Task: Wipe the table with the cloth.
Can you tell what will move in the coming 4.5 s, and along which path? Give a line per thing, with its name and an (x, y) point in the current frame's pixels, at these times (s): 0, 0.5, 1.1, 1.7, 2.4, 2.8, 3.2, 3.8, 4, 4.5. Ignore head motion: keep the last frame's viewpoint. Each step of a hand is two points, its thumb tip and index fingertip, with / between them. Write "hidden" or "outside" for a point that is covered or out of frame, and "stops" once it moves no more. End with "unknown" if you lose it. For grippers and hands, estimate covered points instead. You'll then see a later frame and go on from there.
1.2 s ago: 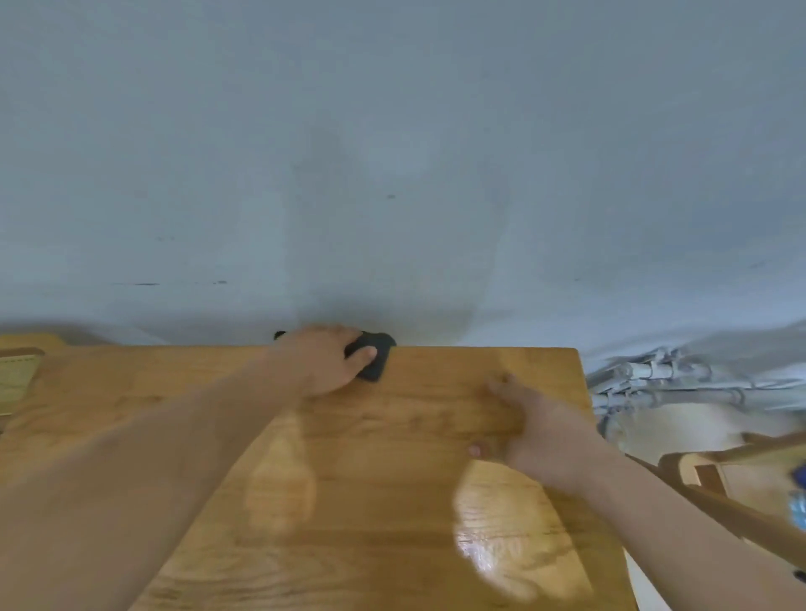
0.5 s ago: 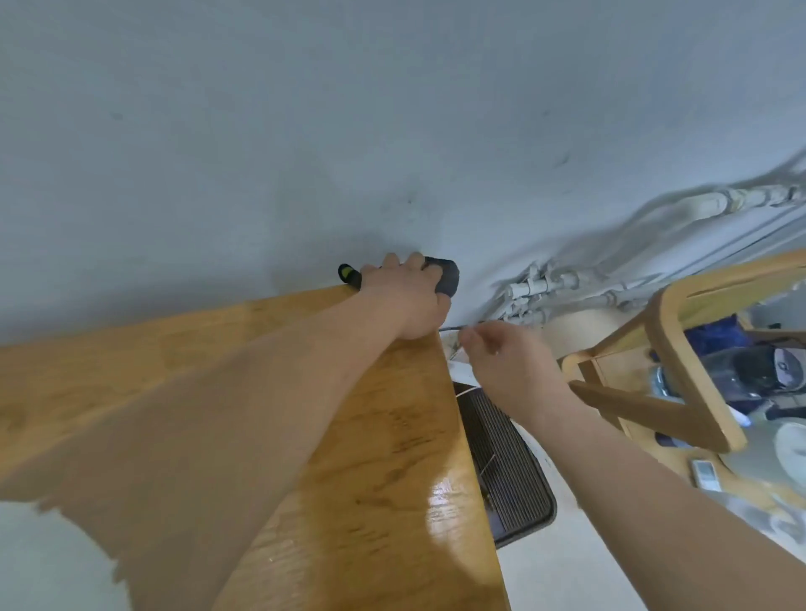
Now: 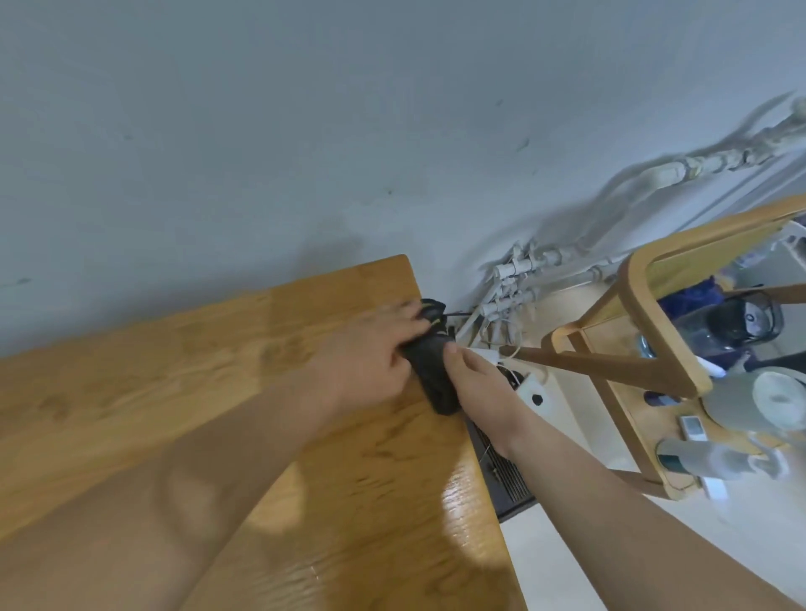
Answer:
dark gray cloth with green trim: (431, 357) (396, 247) (467, 454) (479, 472) outside outside outside outside outside outside
left hand: (408, 355)/(429, 312) (370, 397)/(354, 310) (376, 409)/(373, 347) outside/(463, 568) outside outside outside outside outside outside
right hand: (448, 341)/(432, 347) (389, 257)/(417, 267) (465, 480)/(477, 462) (476, 498)/(484, 494) outside outside outside outside outside outside

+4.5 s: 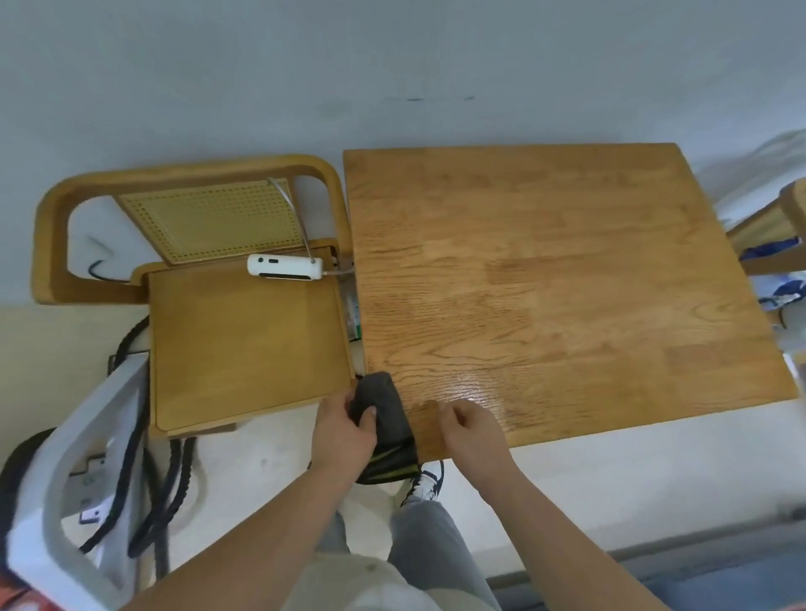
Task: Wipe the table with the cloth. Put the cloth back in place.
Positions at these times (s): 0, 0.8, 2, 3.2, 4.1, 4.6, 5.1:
dark gray cloth with green trim: (384, 426) (380, 381) (357, 169) (316, 496) outside outside hidden
left hand: (369, 406)/(354, 388) (386, 388)/(347, 365) (356, 156)/(344, 149) (245, 516)/(278, 459) outside unknown
right hand: (445, 404)/(450, 435) (408, 337)/(410, 319) (401, 277)/(385, 201) (307, 456)/(300, 464) outside outside unknown

